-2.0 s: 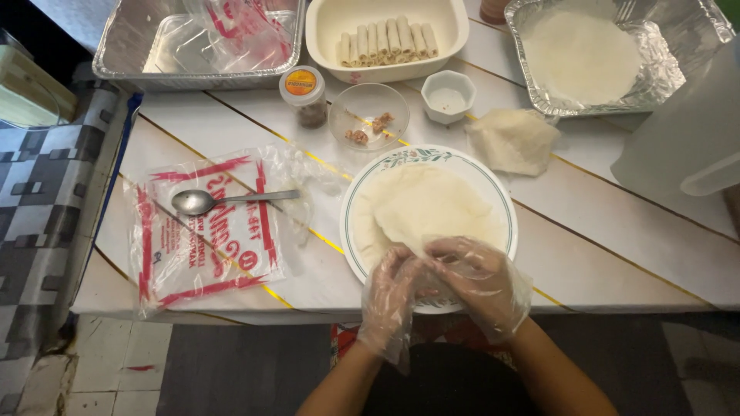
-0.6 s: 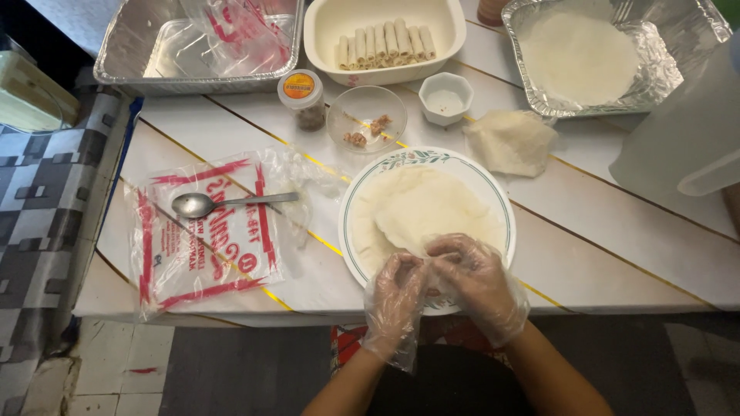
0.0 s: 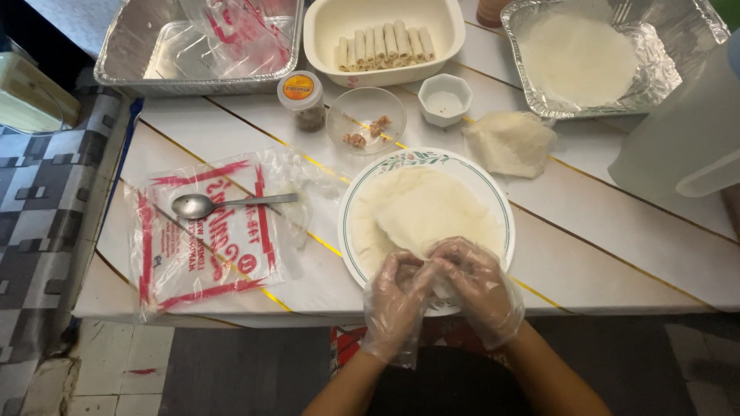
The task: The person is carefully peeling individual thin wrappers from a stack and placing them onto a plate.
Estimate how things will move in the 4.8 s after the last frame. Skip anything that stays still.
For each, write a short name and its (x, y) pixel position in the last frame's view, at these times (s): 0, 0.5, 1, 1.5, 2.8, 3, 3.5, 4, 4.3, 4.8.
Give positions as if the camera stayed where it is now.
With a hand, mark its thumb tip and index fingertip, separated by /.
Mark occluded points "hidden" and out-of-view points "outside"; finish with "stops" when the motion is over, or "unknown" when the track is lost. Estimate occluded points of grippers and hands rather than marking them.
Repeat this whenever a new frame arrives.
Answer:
thin round white wrapper: (431, 225) (433, 227) (436, 227) (436, 227) (435, 232) (435, 232) (432, 245) (436, 236) (436, 242) (436, 248)
left hand: (437, 265)/(425, 266) (426, 267)/(427, 275) (433, 270)/(430, 268) (429, 263)/(428, 275) (409, 261)/(404, 259) (413, 272)/(410, 263) (411, 254)/(412, 266) (402, 267)/(407, 250) (414, 278)/(418, 250) (410, 249)/(417, 257)
right hand: (436, 260)/(429, 261) (432, 270)/(429, 257) (434, 261)/(431, 252) (435, 261)/(430, 256) (435, 262)/(437, 258) (426, 266)/(428, 245) (432, 262)/(430, 259) (445, 255)/(437, 261) (434, 269)/(434, 254) (450, 250)/(440, 253)

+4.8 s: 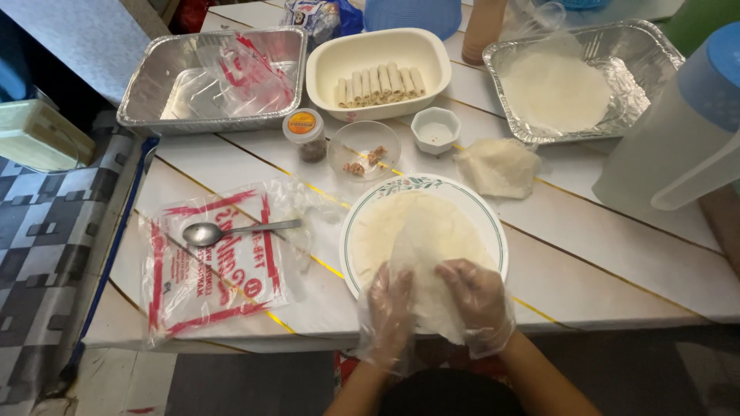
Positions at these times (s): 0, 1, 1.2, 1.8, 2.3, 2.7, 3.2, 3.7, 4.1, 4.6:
thin round white wrapper: (432, 266) (430, 281) (433, 288) (440, 253) (468, 238) (482, 235) (505, 227) (538, 212) (620, 207) (507, 261)
thin round white wrapper: hidden hidden hidden (403, 275) (410, 261) (407, 261) (410, 257) (412, 248) (400, 252) (405, 240)
left hand: (407, 268)/(415, 276) (390, 284)/(393, 274) (398, 290)/(388, 277) (384, 284)/(381, 272) (353, 263)/(370, 261) (345, 261)/(351, 256) (357, 271)/(351, 251) (359, 267)/(348, 249) (331, 253)/(327, 249) (448, 275)/(425, 219)
right hand: (445, 267)/(437, 271) (454, 253)/(430, 242) (444, 259)/(425, 254) (487, 246)/(477, 238) (517, 224)/(514, 231) (538, 204)/(537, 222) (562, 189)/(565, 199) (604, 171)/(603, 182) (686, 164)/(677, 170) (537, 201)/(521, 207)

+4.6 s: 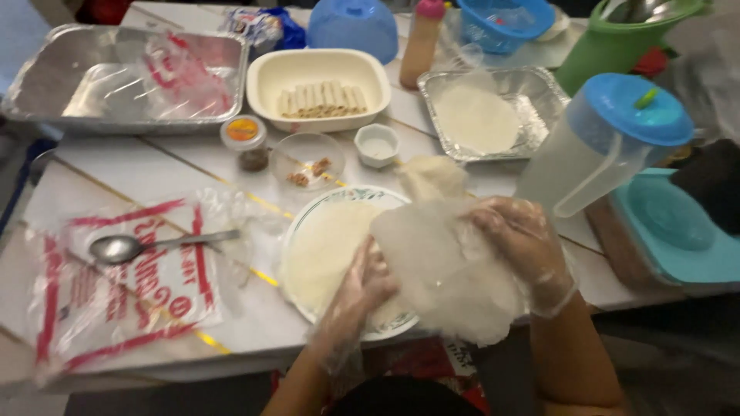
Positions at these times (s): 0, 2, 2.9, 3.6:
thin round white wrapper: (449, 268) (473, 109) stops
thin round white wrapper: (341, 257) (341, 257) (345, 262) (357, 245)
left hand: (399, 281)/(373, 230) (301, 188)/(305, 182) (291, 187)/(293, 181) (331, 213)/(327, 194)
right hand: (474, 212)/(460, 217) (529, 52)/(521, 60) (356, 240)/(358, 205) (383, 203)/(380, 196)

